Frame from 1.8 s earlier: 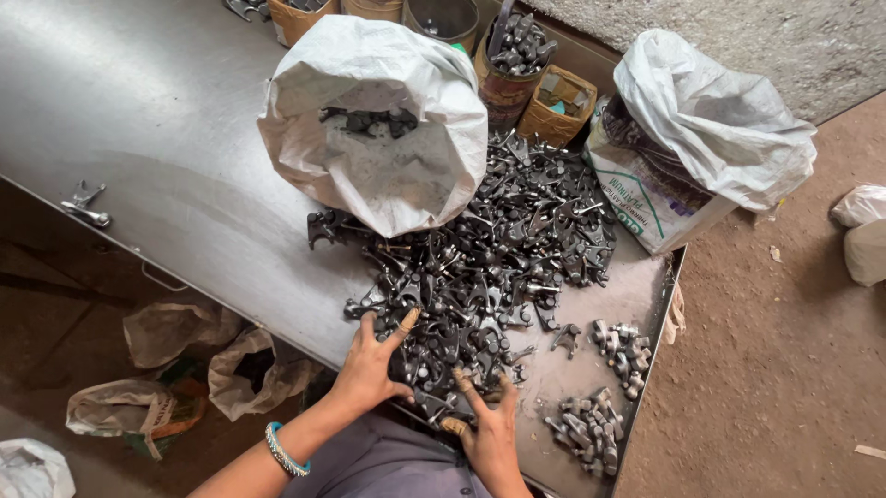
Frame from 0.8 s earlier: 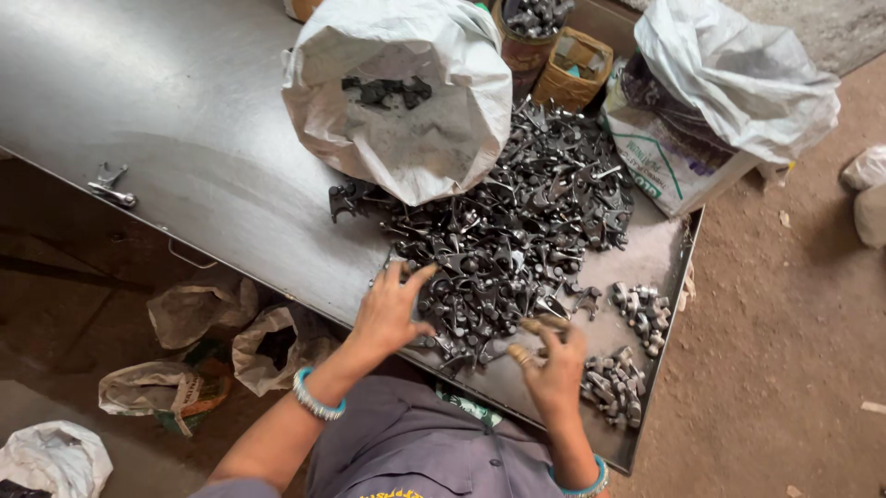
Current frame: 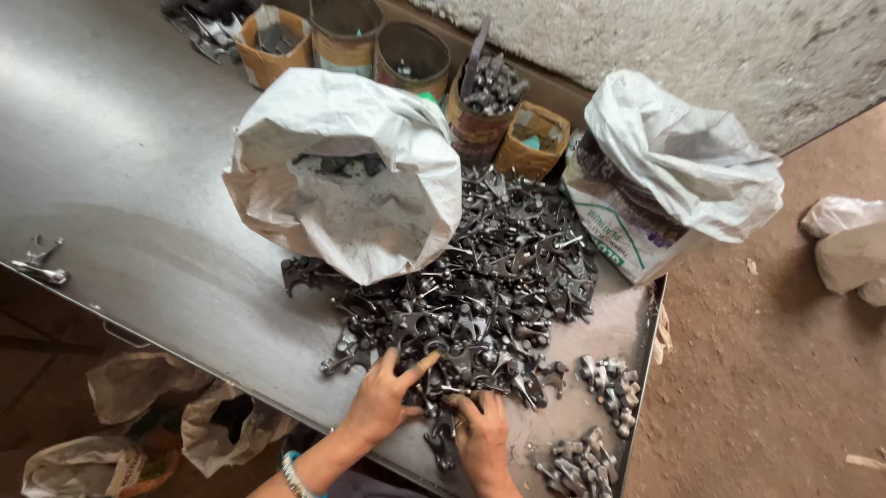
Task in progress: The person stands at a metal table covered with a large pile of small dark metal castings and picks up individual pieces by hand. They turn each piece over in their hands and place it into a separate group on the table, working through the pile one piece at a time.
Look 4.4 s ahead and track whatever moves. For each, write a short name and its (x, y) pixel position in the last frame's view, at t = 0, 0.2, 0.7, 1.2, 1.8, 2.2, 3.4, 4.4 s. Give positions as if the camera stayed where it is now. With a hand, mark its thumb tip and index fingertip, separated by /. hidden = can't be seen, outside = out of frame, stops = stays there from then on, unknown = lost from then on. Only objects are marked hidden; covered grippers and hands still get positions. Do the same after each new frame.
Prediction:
dark forked metal casting: (439, 445) (439, 445) (439, 445) (466, 422) (465, 420) (463, 419) (400, 400) hidden
left hand: (422, 415)/(436, 352) (443, 375)/(453, 314) (416, 386)/(424, 340) (429, 400)/(429, 377) (454, 405)/(457, 401) (448, 404)/(452, 408) (400, 360)/(419, 372) (460, 410)/(454, 400)
right hand: (462, 415)/(452, 395) (482, 372)/(464, 351) (432, 465)/(445, 435) (458, 438)/(479, 407) (470, 437)/(492, 409) (486, 437)/(492, 411) (488, 427)/(505, 411) (509, 438)/(508, 406)

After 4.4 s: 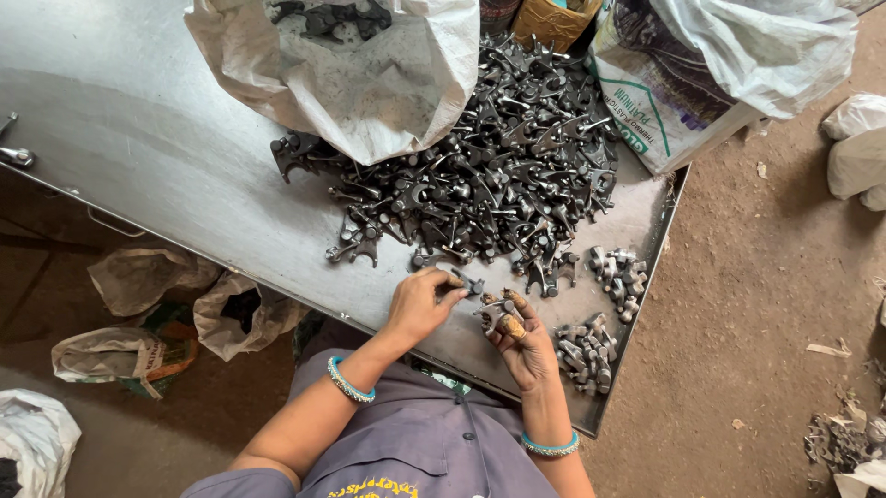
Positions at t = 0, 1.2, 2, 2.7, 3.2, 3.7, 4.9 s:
dark forked metal casting: (496, 314) (500, 305) (475, 317) (405, 290) (427, 308) (442, 324) hidden
dark forked metal casting: (467, 285) (450, 294) (453, 329) (406, 261) (432, 276) (445, 285) hidden
dark forked metal casting: hidden hidden hidden (477, 306) (495, 308) (482, 316) hidden
left hand: (463, 293)/(458, 283) (448, 301)/(452, 274) (471, 291)/(479, 306) (416, 249)/(423, 252) (449, 272)/(456, 279) (467, 301)/(468, 290) (366, 259)/(352, 217)
right hand: (510, 318)/(510, 290) (528, 302)/(517, 288) (480, 331)/(493, 304) (461, 316)/(481, 290) (512, 316)/(515, 291) (495, 325)/(506, 300) (474, 303)/(493, 285)

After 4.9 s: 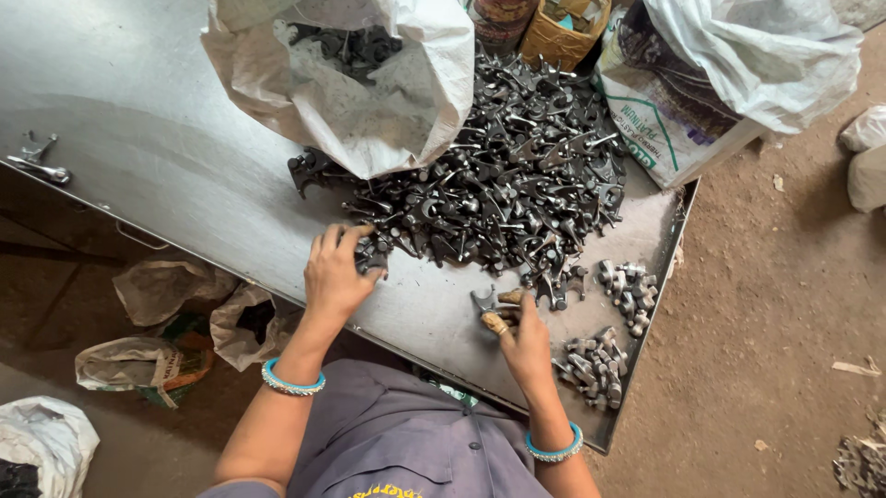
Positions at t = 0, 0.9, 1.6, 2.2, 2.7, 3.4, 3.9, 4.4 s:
dark forked metal casting: (489, 303) (514, 320) (499, 322) (479, 315) (493, 320) (316, 257) (102, 174) (102, 174)
dark forked metal casting: hidden hidden hidden hidden hidden (476, 303) (504, 302) (503, 324)
left hand: (381, 271)/(369, 231) (493, 333)/(489, 297) (486, 311)/(486, 304) (465, 312)/(455, 311) (491, 337)/(474, 321) (314, 231)/(314, 233) (427, 270)/(428, 256) (494, 308)/(493, 309)
right hand: (488, 316)/(507, 298) (532, 321)/(529, 309) (501, 338)/(517, 313) (485, 329)/(502, 303) (516, 337)/(526, 319) (466, 323)/(504, 293) (494, 312)/(516, 297) (527, 324)/(521, 314)

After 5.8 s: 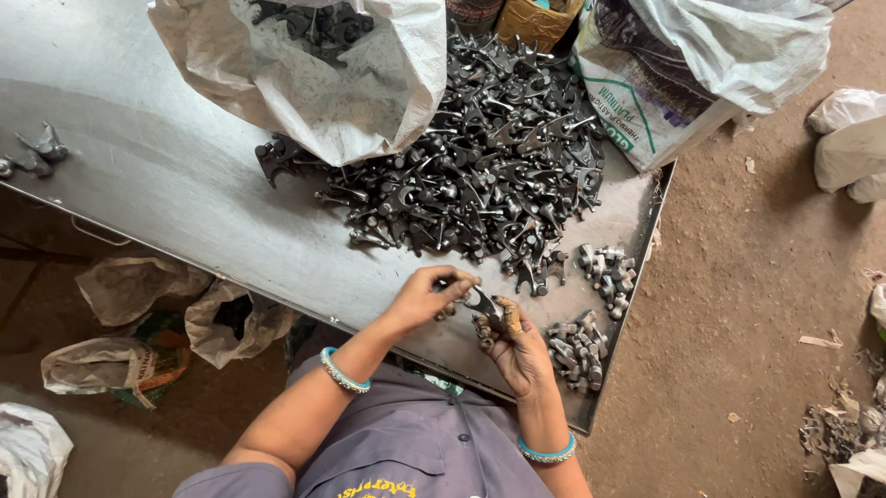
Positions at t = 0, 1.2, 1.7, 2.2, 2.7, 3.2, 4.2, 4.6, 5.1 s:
dark forked metal casting: (485, 307) (418, 280) (429, 296) (443, 317) (449, 330) (282, 255) (442, 333) (437, 335) (432, 326)
dark forked metal casting: hidden (477, 311) (491, 304) (499, 307) (479, 322) (276, 212) (93, 161) stops
dark forked metal casting: hidden (511, 296) (511, 296) (511, 296) (511, 296) (512, 294) (487, 309) (478, 305) (458, 304)
left hand: (470, 284)/(472, 285) (412, 244)/(424, 259) (437, 266)/(445, 265) (464, 290)/(465, 294) (473, 304)/(469, 308) (260, 219)/(270, 224) (465, 302)/(464, 316) (460, 290)/(462, 323) (455, 286)/(457, 297)
right hand: (510, 311)/(498, 298) (479, 332)/(483, 317) (485, 320)/(505, 302) (522, 309)/(507, 302) (513, 311)/(499, 312) (498, 305)/(520, 286) (494, 326)/(503, 293) (493, 311)/(490, 296) (468, 304)/(470, 292)

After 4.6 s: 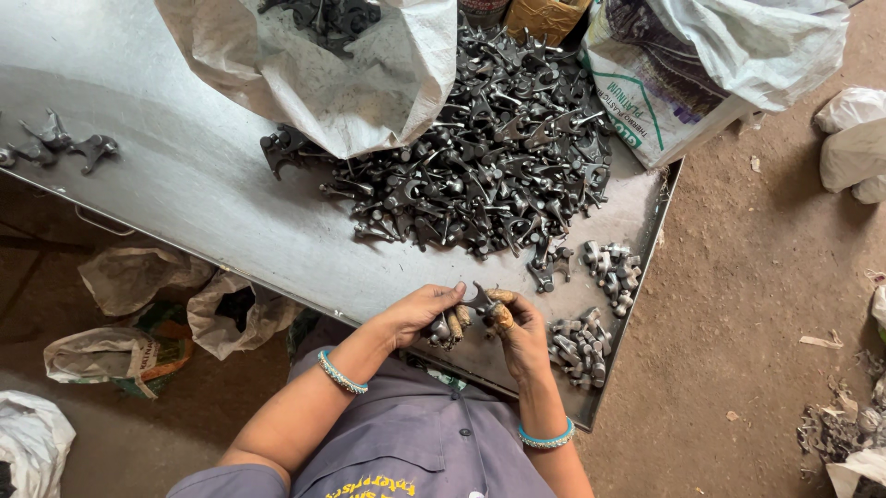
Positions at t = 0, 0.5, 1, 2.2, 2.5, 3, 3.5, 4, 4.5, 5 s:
dark forked metal casting: (439, 329) (434, 320) (336, 78) hidden hidden hidden hidden hidden hidden hidden
dark forked metal casting: (480, 300) (460, 299) (342, 61) (359, 61) stops
dark forked metal casting: hidden hidden (454, 229) (452, 296) (243, 230) (60, 161) stops
dark forked metal casting: hidden hidden hidden hidden hidden (466, 296) (483, 308) (490, 310) (489, 313) (378, 221)
left hand: (463, 284)/(464, 318) (458, 280)/(460, 292) (317, 28)/(337, 31) (443, 278)/(441, 283) (234, 192)/(235, 207) (371, 244)/(343, 173) (388, 275)/(374, 222) (450, 319)/(444, 280) (477, 315)/(473, 309) (393, 211)/(392, 214)
right hand: (495, 306)/(492, 291) (471, 298)/(472, 287) (465, 249)/(451, 222) (462, 312)/(474, 290) (440, 283)/(457, 245) (455, 299)/(473, 291) (502, 302)/(496, 299) (509, 304)/(504, 299) (511, 304)/(499, 297) (456, 330)/(479, 307)

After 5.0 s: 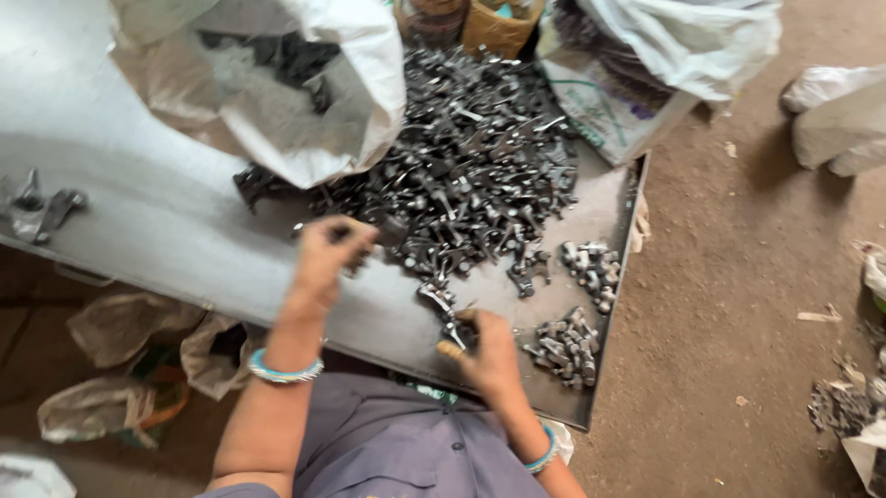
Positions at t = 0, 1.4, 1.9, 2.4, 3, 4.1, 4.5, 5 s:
dark forked metal casting: (455, 332) (450, 314) (449, 310) (402, 312) (407, 298) (426, 324) (441, 328) (439, 339)
dark forked metal casting: hidden hidden hidden (455, 306) (473, 319) (479, 324) (480, 329) (469, 330)
left hand: (368, 235)/(367, 238) (437, 312)/(433, 308) (435, 298)/(437, 304) (407, 275)/(417, 296) (431, 306)/(419, 284) (452, 318)/(448, 317) (466, 318)/(470, 310) (459, 318)/(458, 327)
right hand: (444, 344)/(464, 319) (467, 324)/(474, 296) (470, 321)/(464, 307) (444, 322)/(464, 292) (466, 334)/(484, 306) (514, 313)/(496, 309) (500, 324)/(489, 315) (504, 318)/(482, 315)

